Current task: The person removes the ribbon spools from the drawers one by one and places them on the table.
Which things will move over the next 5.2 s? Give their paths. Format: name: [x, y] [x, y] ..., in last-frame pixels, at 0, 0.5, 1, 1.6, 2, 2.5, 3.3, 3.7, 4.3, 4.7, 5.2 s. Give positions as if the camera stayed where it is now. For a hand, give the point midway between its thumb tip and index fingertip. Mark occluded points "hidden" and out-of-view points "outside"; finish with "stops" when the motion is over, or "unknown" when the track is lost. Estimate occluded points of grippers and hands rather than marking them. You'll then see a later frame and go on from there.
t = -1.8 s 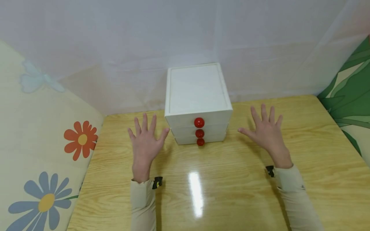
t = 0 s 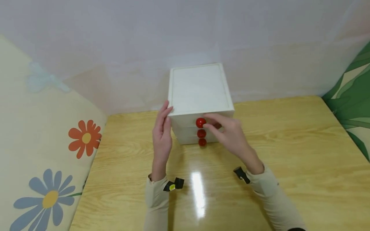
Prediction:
white top drawer with red knob: [201, 120] [200, 120] [200, 120] [200, 121] [201, 123] [201, 126] [201, 130] [201, 132] [201, 133] [203, 135] [203, 137]
right hand: [197, 123] [193, 124] [194, 125] [193, 126] [193, 130] [193, 138] [193, 147] [195, 150] [196, 155] [198, 161] [198, 166]

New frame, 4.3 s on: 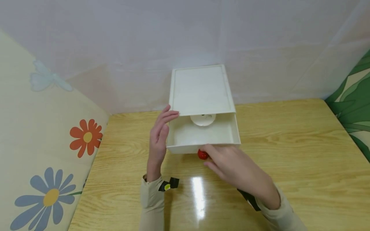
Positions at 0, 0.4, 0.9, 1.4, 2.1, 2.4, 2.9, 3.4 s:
white top drawer with red knob: [203, 135] [204, 137] [204, 138] [204, 138] [206, 145] stops
white ribbon spool: [203, 119] [203, 119] [203, 119] [203, 119] [203, 119] [203, 119] [203, 119] [204, 134]
right hand: [197, 156] [199, 163] [199, 168] [198, 164] [200, 186] [197, 185] [205, 140] [201, 143]

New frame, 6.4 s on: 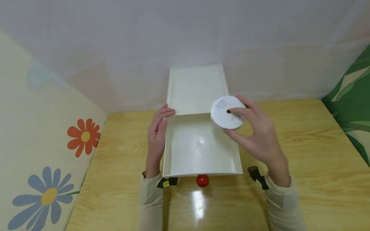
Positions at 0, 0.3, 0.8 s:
white ribbon spool: [228, 112] [239, 109] [245, 106]
right hand: [223, 121] [232, 118] [240, 115]

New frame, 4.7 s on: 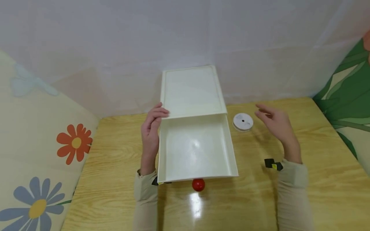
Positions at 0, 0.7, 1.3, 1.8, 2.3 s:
right hand: [249, 108] [264, 115] [220, 174] [191, 195] [191, 192]

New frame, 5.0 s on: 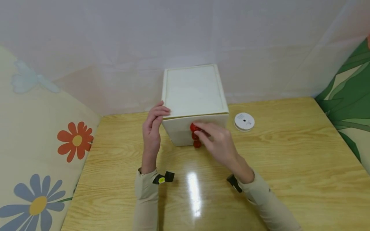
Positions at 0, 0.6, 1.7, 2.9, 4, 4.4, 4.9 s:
right hand: [189, 129] [189, 128] [188, 126] [187, 138] [183, 145] stops

